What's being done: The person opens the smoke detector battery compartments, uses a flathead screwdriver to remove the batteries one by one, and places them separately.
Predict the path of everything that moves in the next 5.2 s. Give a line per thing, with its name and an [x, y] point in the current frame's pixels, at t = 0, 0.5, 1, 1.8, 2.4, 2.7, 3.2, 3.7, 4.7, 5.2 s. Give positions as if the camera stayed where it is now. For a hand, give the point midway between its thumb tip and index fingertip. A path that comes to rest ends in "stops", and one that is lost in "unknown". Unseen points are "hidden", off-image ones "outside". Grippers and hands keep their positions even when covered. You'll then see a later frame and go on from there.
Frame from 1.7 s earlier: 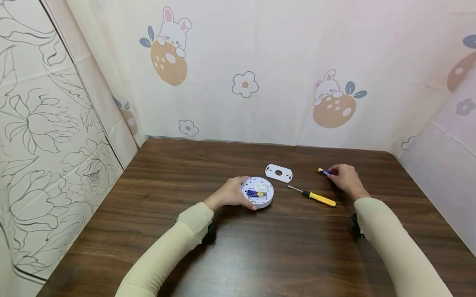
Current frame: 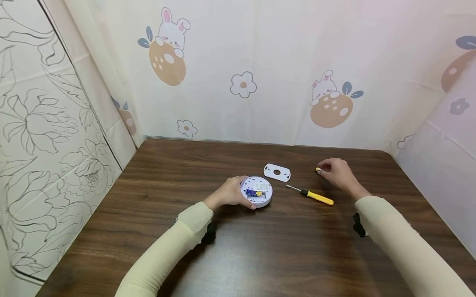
blue and yellow battery: [254, 193] [254, 193] [254, 193] [254, 193] [250, 193] [250, 193] [252, 192] [254, 187] [260, 177] [278, 168]
right hand: [327, 170] [307, 174] [292, 178] [272, 186] [257, 193] [253, 195] [254, 194] [252, 193] [263, 179] [279, 170]

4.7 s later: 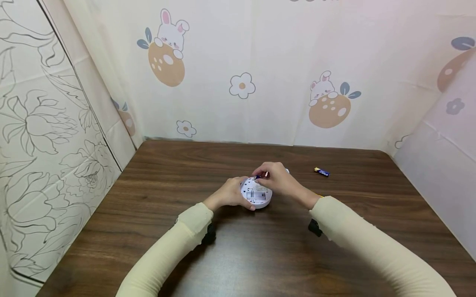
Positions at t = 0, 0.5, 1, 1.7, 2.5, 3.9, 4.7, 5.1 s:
blue and yellow battery: [260, 177] [277, 168] [293, 166] [311, 164] [311, 168] [313, 174] stops
right hand: [262, 179] [278, 170] [297, 162] [319, 162] [322, 168] [325, 178] stops

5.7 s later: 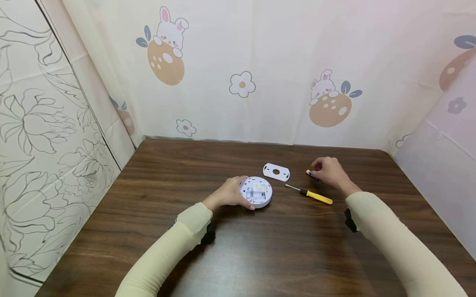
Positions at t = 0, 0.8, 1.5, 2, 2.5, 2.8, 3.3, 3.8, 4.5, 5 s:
white oval cover plate: [276, 172] [276, 172] [275, 171] [275, 173] [276, 173] [278, 173] [281, 172] [282, 173] [265, 181] [255, 187]
right hand: [320, 170] [285, 171] [282, 172] [281, 173] [283, 174] [285, 173] [287, 172] [288, 174] [273, 185] [264, 193]

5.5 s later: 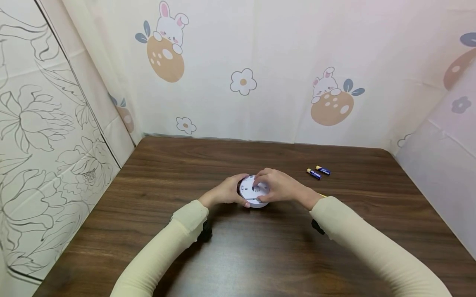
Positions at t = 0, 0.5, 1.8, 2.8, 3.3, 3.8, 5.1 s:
right hand: [264, 194] [262, 194] [262, 186] [264, 185] [265, 184] [267, 188] [270, 191]

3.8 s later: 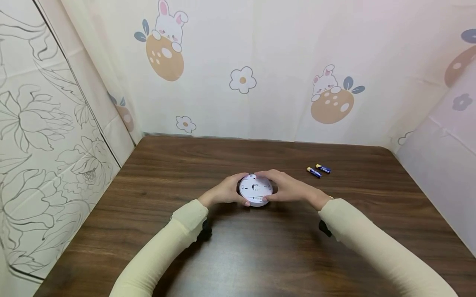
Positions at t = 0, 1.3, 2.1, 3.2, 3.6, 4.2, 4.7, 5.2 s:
left hand: [258, 189] [256, 189] [255, 189] [247, 178] [246, 184] [249, 187] [250, 182] [250, 175]
right hand: [267, 187] [270, 190] [271, 190] [279, 178] [279, 181] [278, 184] [278, 181] [277, 176]

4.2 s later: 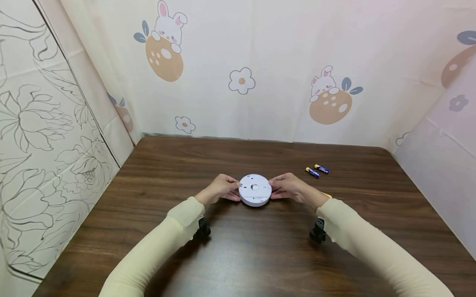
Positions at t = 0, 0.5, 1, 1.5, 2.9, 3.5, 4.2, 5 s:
round white smoke detector: [255, 190] [255, 186] [255, 181] [255, 178] [253, 174] [254, 171] [256, 174] [256, 177]
white oval cover plate: [254, 187] [255, 185] [255, 181] [255, 179] [253, 178] [253, 176] hidden hidden
left hand: [248, 187] [248, 182] [249, 175] [249, 170] [248, 167] [249, 172] [252, 176] [253, 179]
right hand: [277, 184] [277, 181] [276, 176] [276, 168] [274, 171] [275, 171] [278, 172] [276, 176]

